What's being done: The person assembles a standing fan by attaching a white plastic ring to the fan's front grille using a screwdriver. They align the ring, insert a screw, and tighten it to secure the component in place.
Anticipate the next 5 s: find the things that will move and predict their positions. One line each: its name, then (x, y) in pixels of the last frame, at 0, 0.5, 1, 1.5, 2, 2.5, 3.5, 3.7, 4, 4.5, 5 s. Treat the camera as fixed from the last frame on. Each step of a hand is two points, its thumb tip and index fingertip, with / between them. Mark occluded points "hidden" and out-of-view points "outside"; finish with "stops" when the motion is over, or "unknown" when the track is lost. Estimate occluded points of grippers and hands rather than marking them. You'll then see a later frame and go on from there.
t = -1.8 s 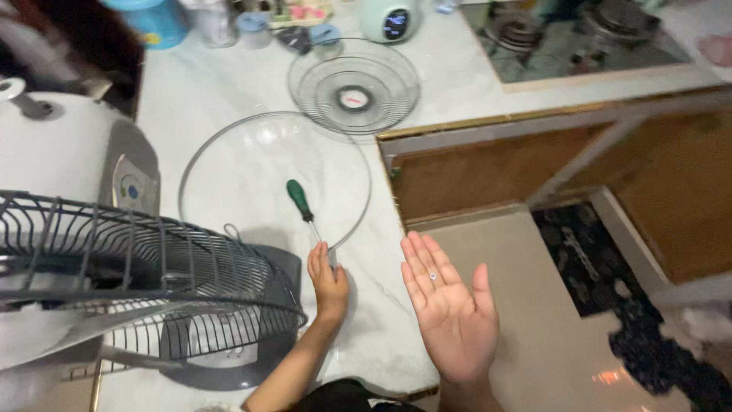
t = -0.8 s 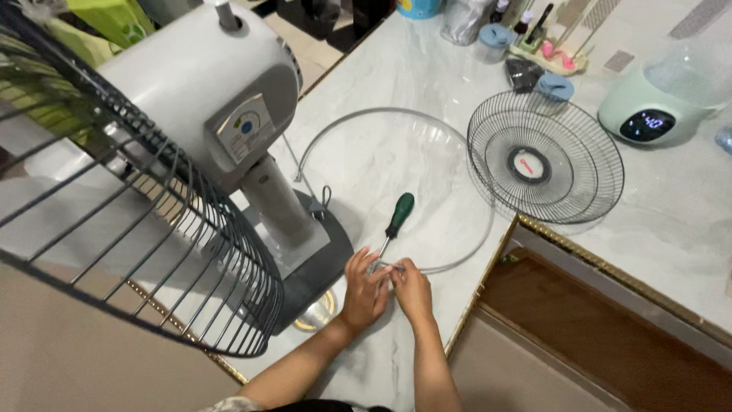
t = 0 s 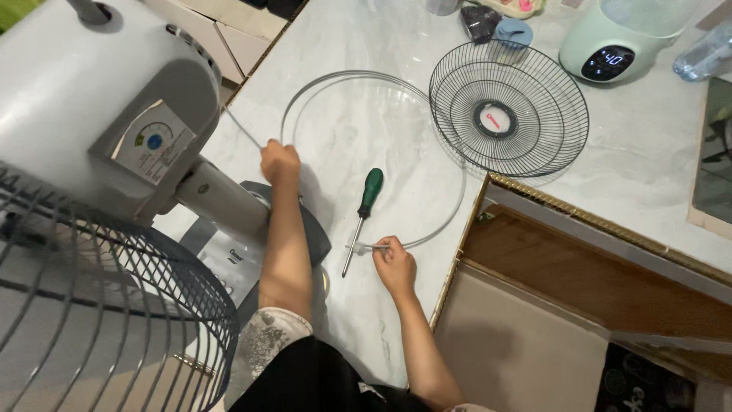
white plastic fan guard ring: (409, 88) (404, 102) (393, 116) (392, 102) (396, 108) (317, 299) (352, 329) (333, 343) (318, 347) (310, 370) (342, 378)
left hand: (288, 145)/(279, 143) (378, 212)/(386, 217) (386, 187)/(394, 184) (378, 183)/(383, 179) (378, 193)/(386, 190) (384, 358)/(409, 360) (309, 405)/(349, 406) outside/(344, 407) outside/(338, 400) outside outside
right hand: (377, 249)/(382, 248) (403, 267)/(418, 237) (459, 215)/(458, 201) (481, 252)/(486, 253) (437, 255)/(447, 252) (413, 398)/(416, 403) outside outside/(363, 407) outside outside outside

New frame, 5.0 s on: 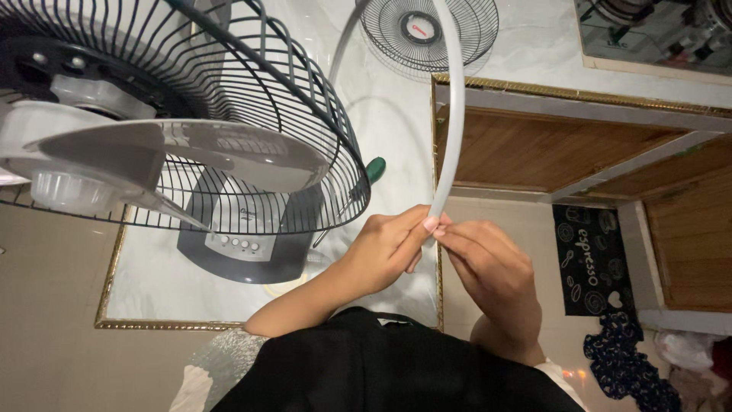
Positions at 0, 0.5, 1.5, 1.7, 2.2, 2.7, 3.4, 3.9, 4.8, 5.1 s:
white plastic fan guard ring: (456, 92) (449, 100) (431, 91) (426, 92) (418, 90) (412, 96) (547, 92) (425, 66) (462, 60) (444, 73)
small metal nut: hidden hidden hidden (430, 230) (426, 228) (431, 239) hidden hidden (421, 190) (412, 204)
left hand: (429, 221)/(445, 224) (429, 210)/(443, 215) (426, 211)/(448, 211) (426, 208)/(445, 208) (421, 208)/(441, 207) (428, 221)/(447, 216) (422, 195)/(422, 188) (383, 203)/(383, 204) (420, 174)/(434, 162) (408, 187)/(424, 179)
right hand: (440, 242)/(442, 231) (439, 240)/(433, 227) (423, 235)/(436, 232) (424, 236)/(446, 225) (419, 239)/(445, 225) (424, 245)/(457, 233) (424, 183)/(414, 185) (382, 185)/(379, 184) (417, 200)/(429, 180) (413, 211)/(421, 197)

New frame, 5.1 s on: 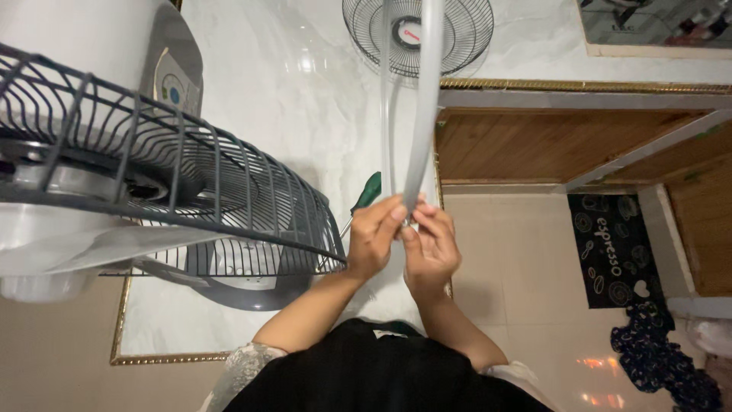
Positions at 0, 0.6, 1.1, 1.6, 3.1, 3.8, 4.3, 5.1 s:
white plastic fan guard ring: (429, 86) (417, 97) (504, 92) (456, 66) (450, 48) (470, 69) (499, 69) (525, 83)
small metal nut: (407, 222) (402, 217) hidden hidden hidden (462, 255) (444, 229) (444, 238)
left hand: (399, 207)/(417, 196) (399, 205)/(415, 190) (413, 222)/(422, 210) (408, 219)/(411, 193) (419, 191)/(424, 175) (385, 180)/(377, 160) (391, 192)/(383, 171) (394, 200)/(388, 177)
right hand: (408, 228)/(415, 213) (421, 222)/(423, 211) (424, 201)/(422, 199) (440, 189)/(426, 191) (446, 193)/(421, 185) (470, 254)/(457, 203) (454, 232)/(440, 201) (430, 250)/(457, 232)

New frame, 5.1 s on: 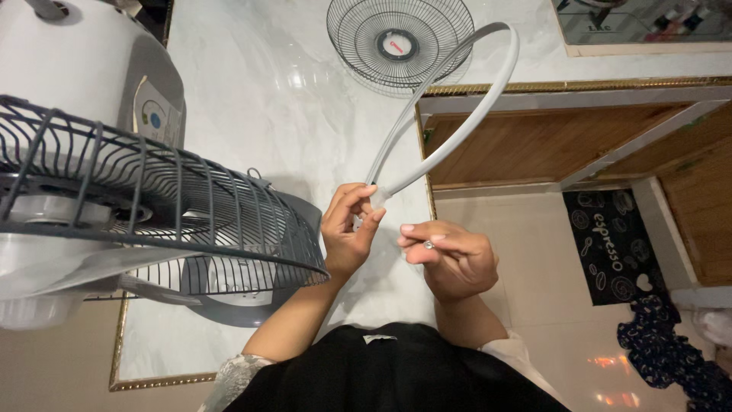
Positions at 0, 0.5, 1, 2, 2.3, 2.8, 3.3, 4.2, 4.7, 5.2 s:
white plastic fan guard ring: (498, 89) (501, 90) (499, 84) (464, 73) (498, 88) (512, 94) (503, 71) (450, 71) (410, 100) (409, 101)
small metal nut: (429, 244) (428, 243) (437, 235) (409, 224) (402, 221) (401, 226) (402, 226) (405, 218) stops
left hand: (382, 209)/(373, 188) (382, 210)/(374, 187) (379, 211)/(371, 189) (396, 221)/(387, 200) (400, 226)/(391, 204) (401, 228)/(392, 205) (401, 229)/(394, 208) (402, 224)/(402, 201) (398, 218)/(404, 195) (396, 220)/(404, 195)
right hand: (415, 257)/(441, 237) (416, 256)/(438, 237) (441, 245)/(444, 233) (404, 214)/(407, 206) (407, 224)/(406, 217) (406, 230)/(409, 221) (408, 230)/(411, 224) (414, 220)/(414, 215) (413, 212)/(410, 208) (409, 212)/(407, 208)

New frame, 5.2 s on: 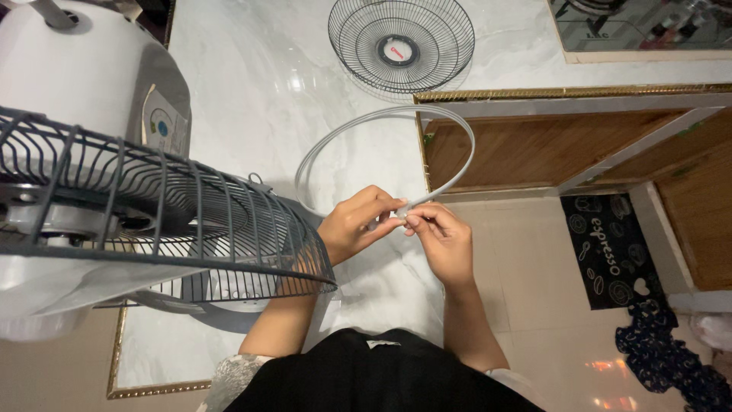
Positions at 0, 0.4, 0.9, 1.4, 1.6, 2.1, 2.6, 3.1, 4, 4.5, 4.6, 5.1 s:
white plastic fan guard ring: (412, 108) (411, 105) (408, 104) (269, 99) (254, 100) (245, 92) (276, 57) (328, 81) (375, 46) (408, 52) (408, 52) (467, 82)
small metal nut: (406, 221) (407, 219) hidden hidden hidden hidden hidden hidden hidden (444, 222) (437, 219) (413, 217)
left hand: (399, 225)/(407, 201) (399, 224)/(406, 200) (399, 221)/(407, 198) (409, 223)/(410, 220) (404, 220)/(405, 218) (396, 214)/(398, 211) (392, 212)/(394, 199) (382, 189)/(385, 177) (381, 188)/(378, 162) (382, 197)/(380, 170) (381, 198)/(380, 172) (380, 203)/(378, 184)
right hand: (411, 217)/(409, 213) (412, 216)/(410, 211) (413, 212)/(410, 207) (409, 203)/(398, 200) (406, 202)/(396, 199) (395, 194)/(388, 192) (392, 195)/(385, 189) (400, 201)/(388, 194) (451, 206)/(441, 201) (462, 214)/(446, 215) (451, 214)/(438, 214) (420, 224)/(422, 213)

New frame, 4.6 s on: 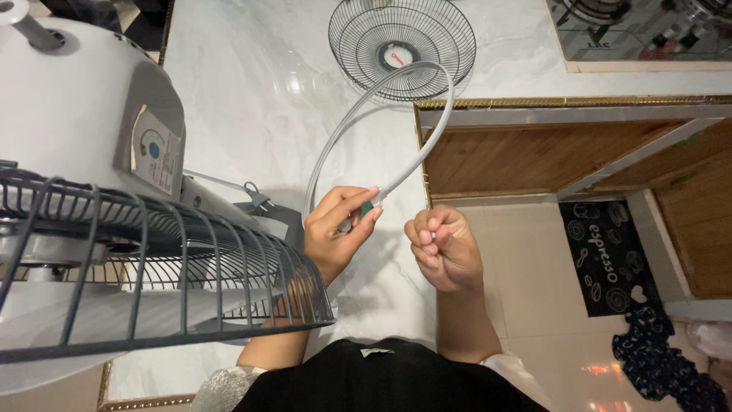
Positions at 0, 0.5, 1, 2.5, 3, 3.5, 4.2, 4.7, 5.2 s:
white plastic fan guard ring: (406, 68) (465, 99) (496, 102) (489, 93) (526, 110) (429, 96) (339, 122) (326, 267) hidden
small metal nut: (433, 235) (409, 233) (403, 231) hidden (388, 224) hidden hidden hidden hidden
left hand: (378, 213)/(376, 187) (376, 218)/(375, 200) (385, 236)/(377, 223) (391, 238)/(389, 230) (382, 230)/(380, 222) (353, 203)/(348, 195) (324, 201)/(320, 199) (312, 243)/(306, 244) (311, 246)/(302, 245)
right hand: (448, 230)/(434, 229) (416, 240)/(419, 229) (407, 235)/(410, 227) (398, 239)/(400, 231) (389, 237)/(397, 220) (392, 238)/(394, 232) (323, 354)/(306, 344) (313, 383)/(289, 370) (317, 371)/(297, 356)

